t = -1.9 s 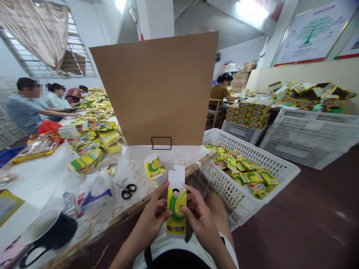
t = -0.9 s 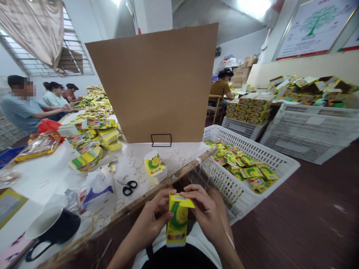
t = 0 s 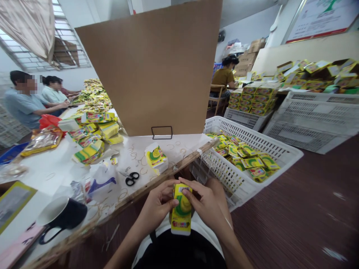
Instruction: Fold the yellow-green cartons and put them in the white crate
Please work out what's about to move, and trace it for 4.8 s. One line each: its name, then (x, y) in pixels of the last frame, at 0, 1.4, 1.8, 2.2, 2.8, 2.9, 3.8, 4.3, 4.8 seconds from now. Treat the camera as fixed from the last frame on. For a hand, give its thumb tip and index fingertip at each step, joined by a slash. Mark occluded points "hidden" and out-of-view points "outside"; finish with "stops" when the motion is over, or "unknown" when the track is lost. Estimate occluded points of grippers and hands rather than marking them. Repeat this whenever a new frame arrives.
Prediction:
yellow-green carton: (155, 156) (175, 164) (187, 168) (171, 163) (157, 155) (157, 156) (154, 168) (165, 198) (165, 191)
left hand: (182, 201)/(182, 183) (160, 171)/(167, 168) (172, 181)/(178, 179) (164, 175)/(168, 174) (147, 175)/(151, 171) (146, 176)/(149, 172) (142, 186)/(145, 181) (160, 190)/(171, 181) unknown
right hand: (184, 190)/(179, 180) (190, 180)/(183, 177) (190, 177)/(184, 175) (175, 177)/(170, 175) (161, 166)/(157, 160) (160, 167)/(156, 162) (165, 162)/(160, 168) (168, 196)/(162, 197) (170, 194)/(167, 198)

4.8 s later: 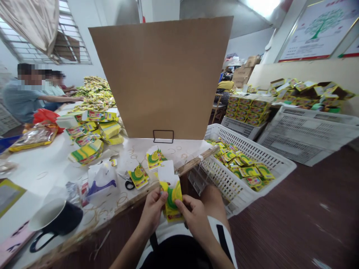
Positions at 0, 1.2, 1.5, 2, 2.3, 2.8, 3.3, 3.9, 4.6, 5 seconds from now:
yellow-green carton: (172, 197) (181, 211) (182, 215) (188, 204) (260, 160) hidden hidden hidden hidden hidden
yellow-green carton: (138, 176) (138, 176) (138, 176) (138, 176) (139, 175) (141, 172) (174, 202) (174, 208) (176, 211) (183, 201)
right hand: (176, 200)/(172, 204) (190, 194)/(186, 188) (183, 202)/(182, 190) (197, 188)/(196, 182) (216, 181)/(219, 177) (199, 186)/(199, 182) (177, 208)/(182, 181) (178, 207)/(180, 186) (184, 200)/(185, 189) (185, 195)/(185, 194)

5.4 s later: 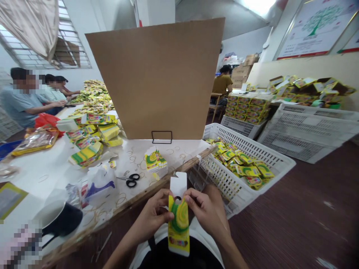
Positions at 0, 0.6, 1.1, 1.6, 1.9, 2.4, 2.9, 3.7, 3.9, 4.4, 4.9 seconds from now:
yellow-green carton: (178, 219) (177, 210) (179, 212) (178, 211) (194, 184) hidden hidden hidden hidden hidden hidden
yellow-green carton: (155, 160) (155, 160) (155, 160) (155, 160) (155, 160) (155, 161) (155, 160) (171, 196) (169, 203) (168, 214) (175, 197)
left hand: (177, 215)/(175, 198) (175, 207)/(175, 188) (177, 207)/(176, 186) (177, 206)/(176, 187) (171, 187)/(170, 173) (153, 174)/(157, 167) (147, 168)/(153, 167) (172, 194)/(175, 191) (173, 198)/(176, 196) (170, 200)/(176, 206) (172, 199)/(169, 183)
right hand: (184, 196)/(183, 204) (182, 202)/(180, 189) (182, 201)/(179, 187) (183, 197)/(177, 186) (203, 183)/(206, 175) (180, 193)/(178, 192) (181, 192)/(177, 193) (178, 199)/(181, 180) (179, 205)/(173, 187) (178, 201)/(179, 199) (180, 196)/(180, 190)

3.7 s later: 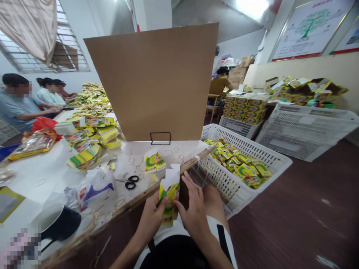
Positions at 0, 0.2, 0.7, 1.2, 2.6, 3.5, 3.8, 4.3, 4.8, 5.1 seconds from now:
yellow-green carton: (169, 196) (168, 203) (167, 214) (174, 197) (177, 208) hidden hidden hidden hidden hidden
yellow-green carton: (154, 162) (154, 162) (154, 162) (154, 162) (154, 162) (154, 162) (154, 162) (159, 169) (174, 193) (176, 190)
left hand: (170, 194)/(174, 192) (171, 198)/(174, 196) (169, 201)/(175, 206) (171, 199)/(168, 183) (177, 210)/(176, 187) (151, 172)/(155, 170) (146, 174)/(153, 171) (148, 180)/(155, 175) unknown
right hand: (176, 199)/(179, 180) (178, 205)/(172, 187) (177, 201)/(177, 199) (179, 196)/(179, 190) (180, 201)/(181, 188) (198, 184)/(200, 181) (188, 188)/(188, 187) (187, 188)/(179, 189) (181, 194)/(182, 188) (181, 192)/(181, 189)

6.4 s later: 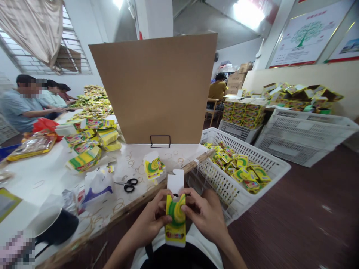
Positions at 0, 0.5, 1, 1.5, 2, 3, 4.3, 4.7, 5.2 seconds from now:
yellow-green carton: (176, 214) (177, 215) (177, 210) (176, 212) (243, 155) hidden hidden hidden hidden
yellow-green carton: (153, 167) (153, 167) (153, 167) (153, 167) (154, 167) (180, 191) (178, 217) (179, 217) (177, 209)
left hand: (175, 219)/(175, 198) (176, 216)/(174, 191) (175, 214)/(175, 189) (176, 214)/(174, 188) (157, 177)/(156, 166) (171, 212)/(173, 198) (175, 215)/(174, 197) (177, 214)/(176, 191) (174, 212)/(175, 189)
right hand: (181, 206)/(177, 195) (189, 198)/(180, 192) (180, 206)/(181, 190) (183, 199)/(180, 188) (209, 183)/(211, 178) (187, 193)/(185, 191) (183, 199)/(178, 199) (188, 197)/(181, 191) (179, 202)/(179, 191)

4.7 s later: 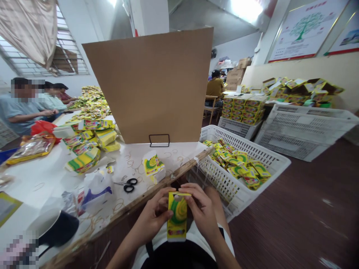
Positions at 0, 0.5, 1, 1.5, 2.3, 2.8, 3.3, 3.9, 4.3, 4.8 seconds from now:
yellow-green carton: (177, 216) (176, 208) (180, 217) (179, 216) (177, 209) hidden hidden hidden hidden hidden
left hand: (176, 213)/(175, 190) (173, 211)/(174, 188) (179, 213)/(179, 190) (179, 210)/(179, 189) (177, 205)/(178, 185) (153, 175)/(149, 164) (147, 173)/(149, 170) (155, 180)/(155, 171) (155, 181)/(157, 173) (147, 172)/(152, 169)
right hand: (186, 196)/(180, 190) (178, 201)/(178, 190) (181, 198)/(176, 189) (184, 197)/(178, 188) (182, 198)/(179, 186) (211, 181)/(219, 170) (205, 185)/(203, 181) (200, 187)/(198, 184) unknown

